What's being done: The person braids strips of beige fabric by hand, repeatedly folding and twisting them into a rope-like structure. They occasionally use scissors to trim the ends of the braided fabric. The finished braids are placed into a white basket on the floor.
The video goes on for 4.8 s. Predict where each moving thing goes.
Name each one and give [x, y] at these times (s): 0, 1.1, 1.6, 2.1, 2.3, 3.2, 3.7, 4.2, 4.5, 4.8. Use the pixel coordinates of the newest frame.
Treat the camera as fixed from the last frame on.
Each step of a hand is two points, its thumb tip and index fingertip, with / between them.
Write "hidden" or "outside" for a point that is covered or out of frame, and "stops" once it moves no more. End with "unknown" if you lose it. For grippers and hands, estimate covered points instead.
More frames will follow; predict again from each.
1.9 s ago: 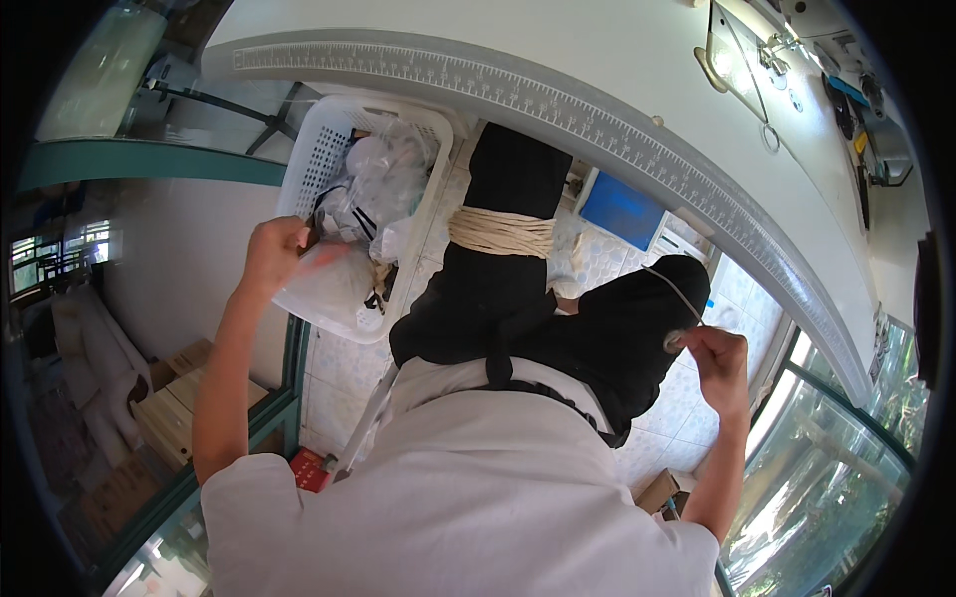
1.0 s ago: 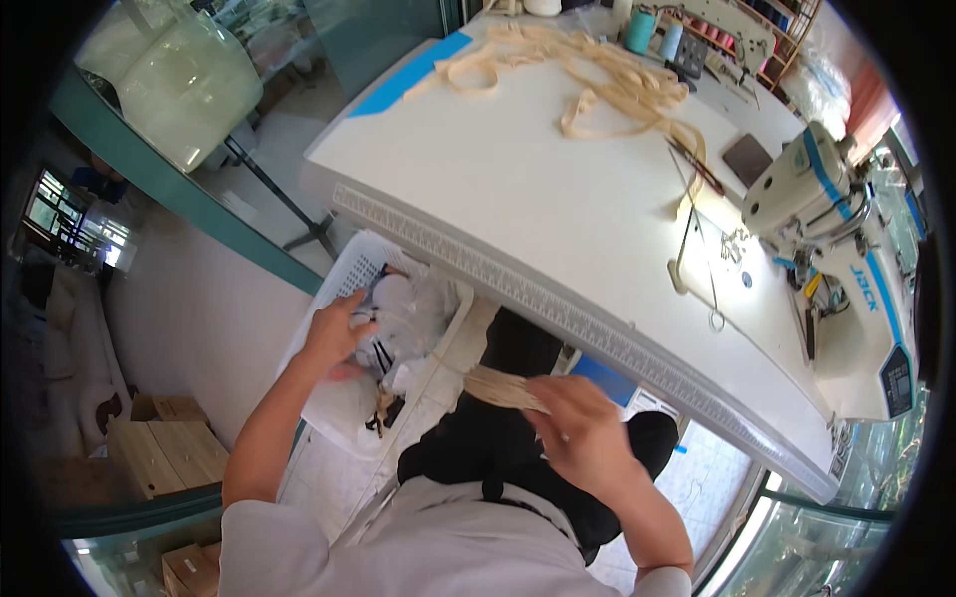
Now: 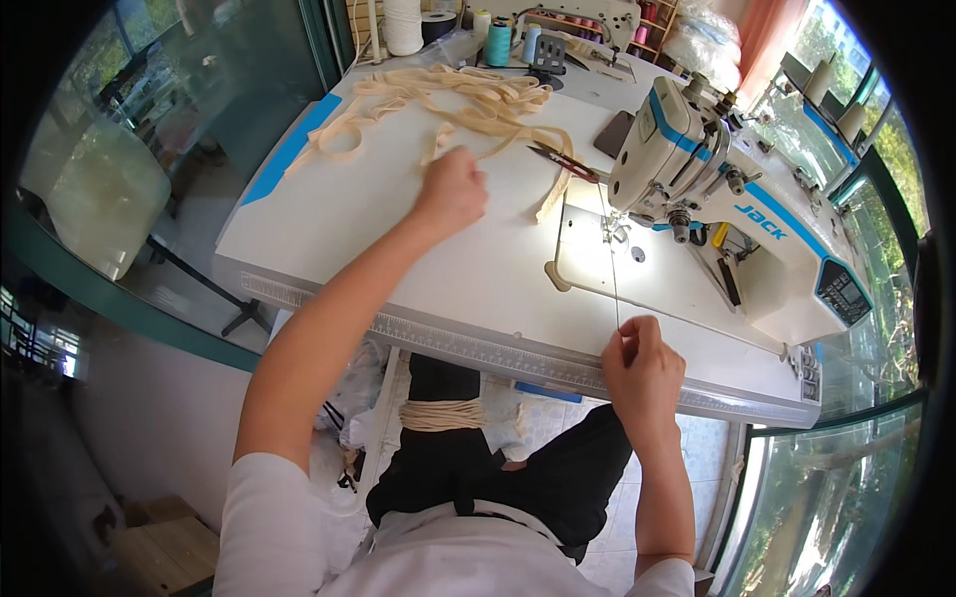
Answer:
beige fabric strip: hidden hidden [453, 143] [390, 157] [389, 162] [360, 235] [363, 243] [380, 241] [451, 270] [440, 278]
thin metal loop turner: [614, 269] [575, 200] [559, 220] [523, 214] [520, 217] [525, 377] [522, 399] [503, 396] hidden hidden
dark red thread snips: [566, 161] [566, 161] [551, 165] [480, 170] stops
left hand: [479, 181]/[474, 190] [535, 167]/[529, 158] [357, 131]/[361, 120] [495, 210]/[500, 201] [481, 236]/[478, 222] [445, 278]/[462, 268] [453, 297]/[469, 286] [465, 336]/[470, 328] [437, 465]/[438, 463] [438, 487]/[439, 485]
right hand: [618, 339]/[623, 339] [580, 244]/[585, 230] [574, 255]/[578, 239] [550, 268]/[548, 250] [553, 270]/[549, 257] [552, 480]/[547, 458] [556, 486]/[550, 466] [536, 474]/[528, 455] [452, 481]/[444, 475] [427, 421]/[423, 422]

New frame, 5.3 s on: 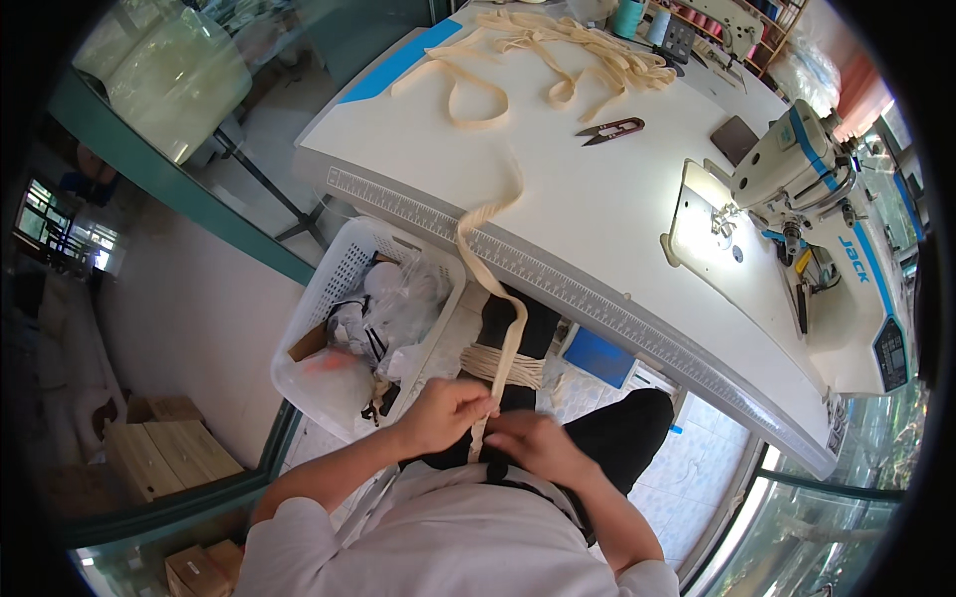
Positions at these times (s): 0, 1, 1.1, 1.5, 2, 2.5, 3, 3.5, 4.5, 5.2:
beige fabric strip: [485, 276] [495, 381] [487, 387] [483, 390] [503, 341] [521, 362] [526, 355] [538, 353] [545, 356] [551, 354]
left hand: [491, 404]/[491, 411] [490, 421]/[483, 419] [473, 404]/[478, 390] [486, 338]/[489, 349] [458, 261]/[473, 255] [490, 275]/[502, 278] [503, 281]/[513, 274] [503, 272]/[494, 272] [530, 279]/[545, 255] [538, 271]/[557, 241]
right hand: [500, 430]/[498, 425] [499, 377]/[487, 381] [490, 390]/[482, 393] [492, 415]/[494, 407] [543, 431]/[548, 427] [561, 442]/[549, 463] [541, 457]/[545, 480] [545, 463]/[543, 487] [544, 461]/[539, 484] [533, 459]/[533, 485]

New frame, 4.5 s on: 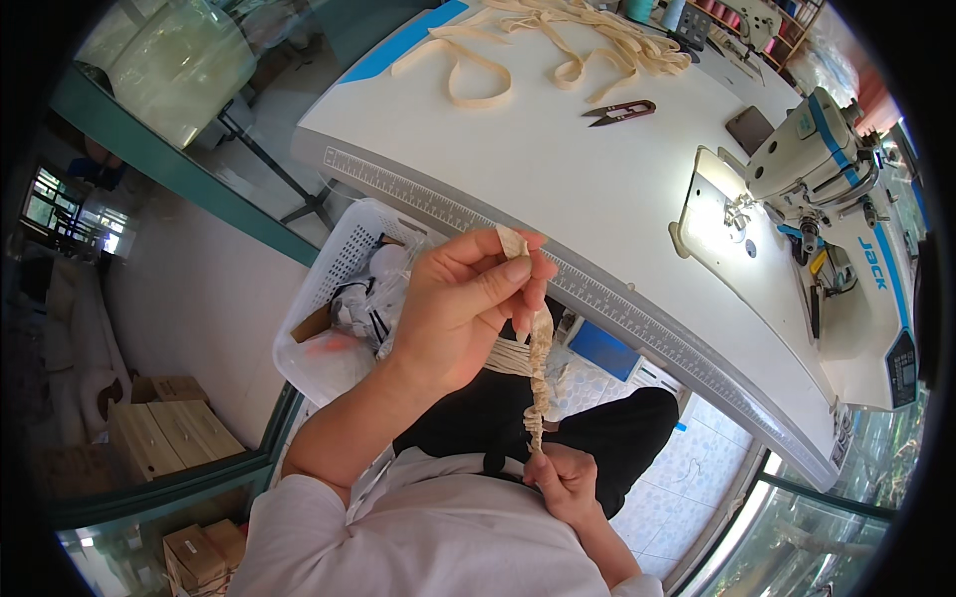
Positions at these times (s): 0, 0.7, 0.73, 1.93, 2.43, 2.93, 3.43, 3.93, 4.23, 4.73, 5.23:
beige fabric strip: [539, 346] [545, 344] [545, 344] [543, 351] [534, 371] [582, 366] [539, 381] [537, 401] [542, 407] [532, 439] [565, 435]
left hand: [520, 262]/[537, 237] [529, 254]/[551, 223] [530, 254]/[551, 223] [512, 246]/[516, 212] [485, 248]/[490, 259] [505, 487]/[535, 470] [460, 246]/[469, 251] [418, 321]/[434, 319] [463, 343]/[478, 331] [361, 305]/[369, 302] [470, 389]/[481, 379]
right hand: [536, 456]/[531, 479] [526, 453]/[525, 480] [525, 453]/[525, 480] [562, 460]/[557, 492] [572, 474]/[575, 507] [619, 472]/[621, 506] [603, 486]/[601, 518] [625, 474]/[620, 504] [619, 465]/[620, 494] [631, 481]/[635, 508] [681, 479]/[688, 509]

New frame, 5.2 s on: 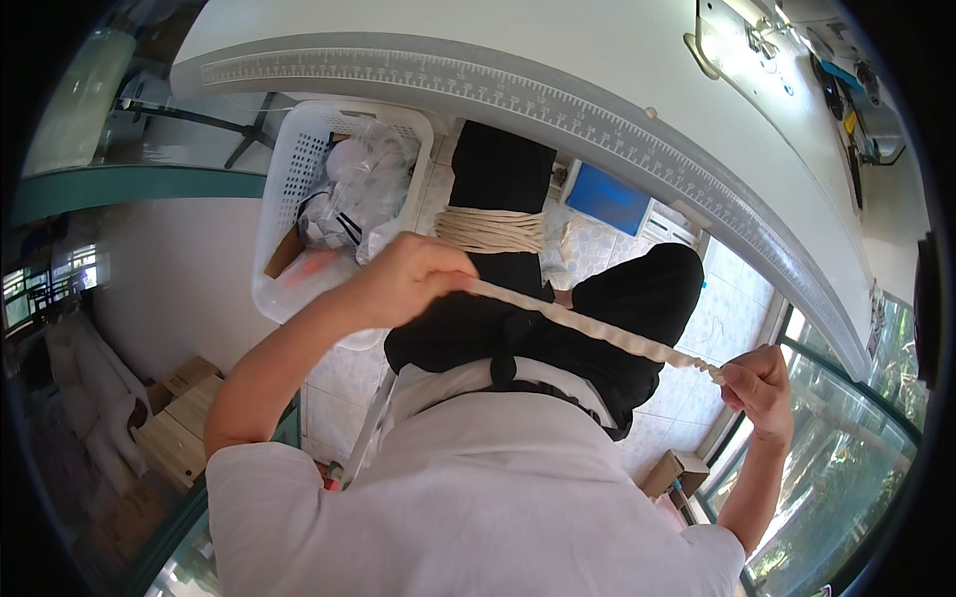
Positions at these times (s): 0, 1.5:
beige fabric strip: [586, 324] [683, 320]
left hand: [456, 283]/[467, 268] [647, 344]/[630, 353]
right hand: [728, 368]/[736, 405] [744, 117]/[768, 173]

